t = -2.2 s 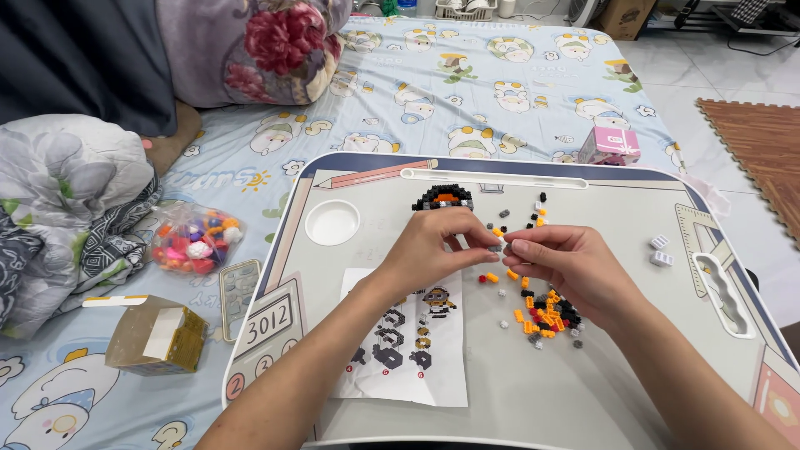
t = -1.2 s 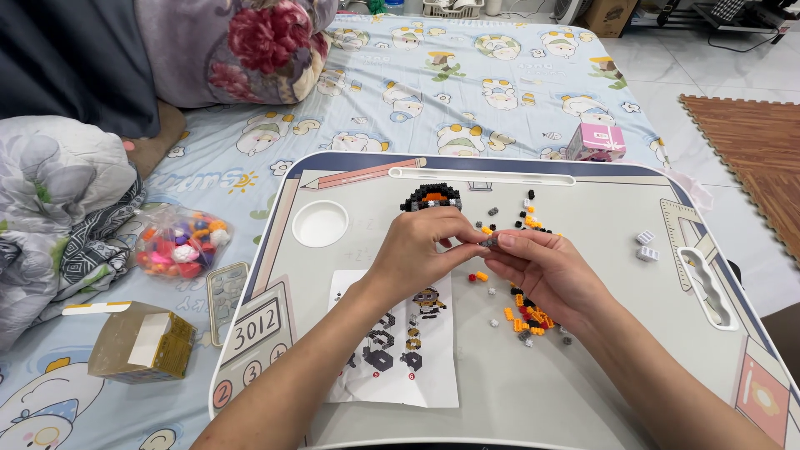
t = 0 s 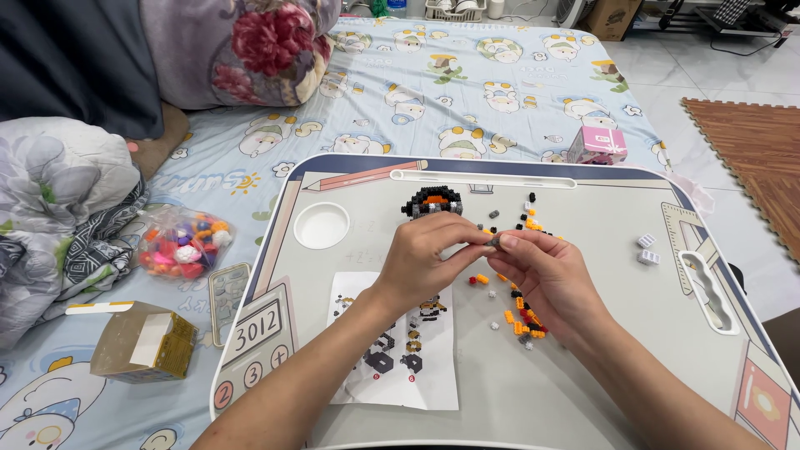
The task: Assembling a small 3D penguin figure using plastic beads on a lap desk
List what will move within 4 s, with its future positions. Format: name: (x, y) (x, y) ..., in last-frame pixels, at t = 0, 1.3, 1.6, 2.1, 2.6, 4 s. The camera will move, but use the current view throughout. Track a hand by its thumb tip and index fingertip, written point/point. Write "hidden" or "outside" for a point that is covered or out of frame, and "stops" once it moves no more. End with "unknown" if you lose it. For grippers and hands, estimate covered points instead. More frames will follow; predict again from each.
right hand: (505, 240)/(496, 234) (512, 234)/(501, 236) (511, 236)/(502, 239) (512, 237)/(506, 239) (509, 235)/(506, 229) (557, 280)/(541, 284)

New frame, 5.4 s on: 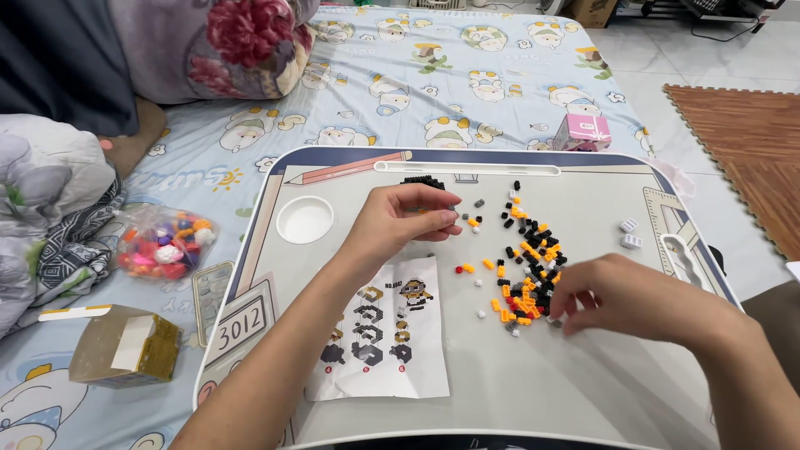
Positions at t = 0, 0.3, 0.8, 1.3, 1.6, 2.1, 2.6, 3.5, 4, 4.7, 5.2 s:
small gray bead assembly: hidden hidden hidden (479, 229) (466, 221) (450, 210) (461, 214) (463, 214) (466, 214) (463, 216) (456, 219)
small gray bead: hidden hidden hidden (486, 225) (475, 220) (468, 209) (463, 212) (463, 211) (465, 212) hidden hidden
left hand: (455, 216)/(460, 205) (456, 220)/(461, 209) (462, 227)/(468, 214) (477, 243)/(477, 215) (464, 225)/(465, 207) (453, 220)/(454, 202) (465, 225)/(465, 214) (467, 223)/(466, 212) (472, 224)/(467, 213) (469, 231)/(465, 217) (455, 216)/(454, 215)
right hand: (566, 329)/(561, 329) (566, 338)/(563, 347) (548, 336)/(543, 340) (493, 226)/(487, 216) (485, 217)/(479, 213) (478, 210)/(473, 196) (471, 209)/(460, 205) (471, 209)/(465, 202) (471, 208)/(468, 202) (469, 212)/(462, 206) (461, 226)/(460, 210)

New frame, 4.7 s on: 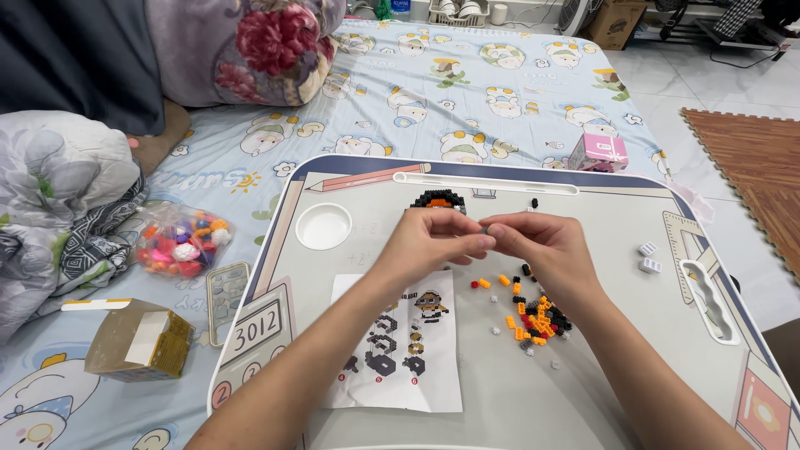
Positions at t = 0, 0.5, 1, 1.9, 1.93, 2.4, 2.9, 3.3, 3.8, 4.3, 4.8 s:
small gray bead assembly: (484, 231) (476, 234) (466, 235) (476, 234) (476, 234) (475, 238) stops
orange bead: (484, 283) (484, 283) (481, 282) (494, 232) (494, 232) (495, 228) (486, 236) stops
left hand: (490, 247)/(485, 232) (477, 232)/(475, 230) (462, 227)/(467, 231) (475, 242)/(478, 230) (475, 242)/(478, 229) (474, 251)/(474, 229) (476, 254)/(471, 230) stops
right hand: (490, 228)/(482, 222) (481, 241)/(480, 226) (485, 289)/(484, 279) (492, 244)/(489, 228) (493, 243)/(489, 227) (496, 233)/(492, 218) (494, 233)/(487, 228) (492, 236)/(487, 229) (495, 235)/(489, 229) (492, 235)/(486, 230) (490, 239)/(485, 229)

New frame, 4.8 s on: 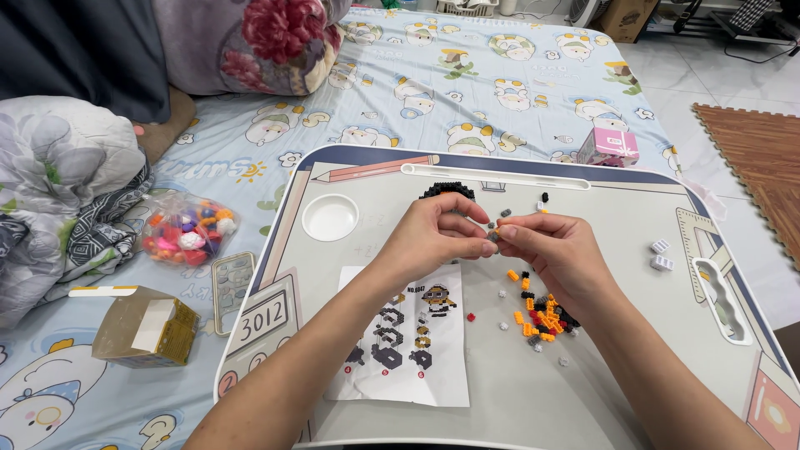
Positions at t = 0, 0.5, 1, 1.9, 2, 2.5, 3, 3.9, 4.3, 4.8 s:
small gray bead assembly: (492, 234) (489, 237) (483, 241) (492, 245) (494, 245) (497, 250) (497, 250) (484, 231) (480, 236) (488, 230)
orange bead: (496, 231) (495, 221) (483, 224) (489, 229) (492, 227) (493, 232) (493, 231) (483, 214) stops
orange bead: (512, 275) (512, 275) (512, 275) (513, 225) (509, 226) (498, 226) (496, 226) (488, 210) stops
left hand: (490, 253)/(486, 222) (493, 237)/(488, 225) (478, 237)/(479, 236) (489, 242)/(489, 238) (490, 242)/(492, 238) (498, 243)/(496, 241) (496, 241)/(496, 241) (485, 227)/(482, 222) (482, 224)/(482, 222) (489, 232)/(483, 229)
right hand: (503, 233)/(498, 222) (489, 254)/(491, 236) (519, 256)/(516, 245) (521, 227)/(513, 218) (517, 232)/(510, 213) (507, 224)/(499, 219) (503, 223)/(497, 220) (490, 242)/(490, 226) (488, 251)/(488, 236) (525, 265)/(519, 264)

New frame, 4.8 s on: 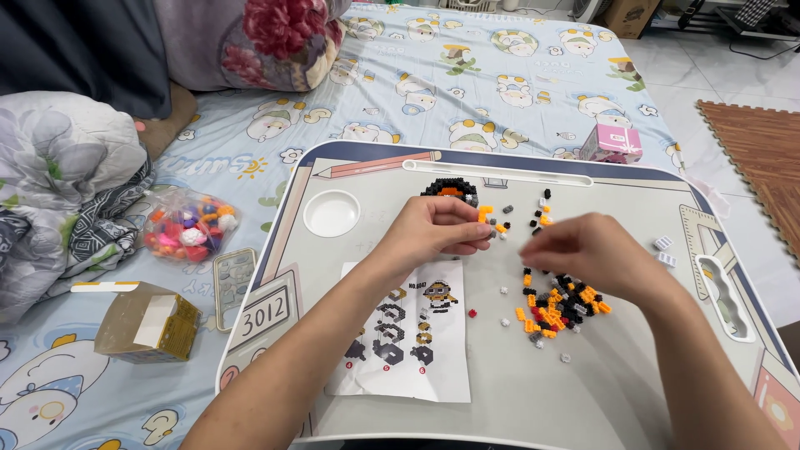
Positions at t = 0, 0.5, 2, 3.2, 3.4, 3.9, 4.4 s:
orange bead: (526, 280) hidden (516, 227) (498, 232) stops
right hand: (527, 262)/(521, 261) (524, 284)/(521, 287) (526, 234)/(518, 220) (508, 231)/(499, 228) stops

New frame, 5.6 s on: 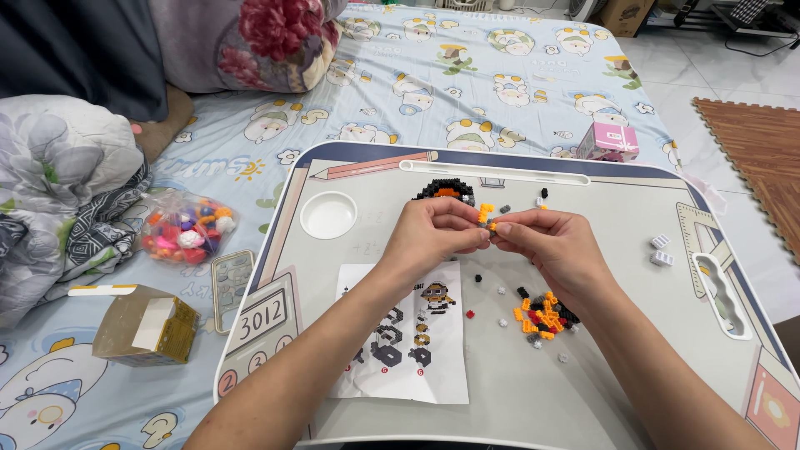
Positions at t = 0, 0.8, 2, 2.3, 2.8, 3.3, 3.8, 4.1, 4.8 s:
small gray bead assembly: (489, 224) (474, 215) (486, 233) stops
orange bead: (492, 226) (476, 213) (489, 229) (489, 230) (487, 229) (487, 226) stops
orange bead: hidden hidden (550, 299) (550, 299) (542, 282) (534, 264) (516, 243) (501, 233) (496, 231)
left hand: (486, 239)/(483, 222) (482, 230)/(477, 213) (496, 243)/(493, 236) (496, 242)/(492, 238) (492, 241)/(491, 236) (493, 240)/(494, 229) (489, 244)/(490, 227) (496, 245)/(493, 223) (489, 242)/(484, 224)
right hand: (496, 228)/(495, 221) (501, 243)/(495, 223) (565, 293)/(553, 295) (555, 304)/(561, 311) (547, 301)/(553, 309) (539, 262)/(530, 262) (520, 253)/(513, 235) (513, 236)/(503, 227) (519, 232)/(508, 220)

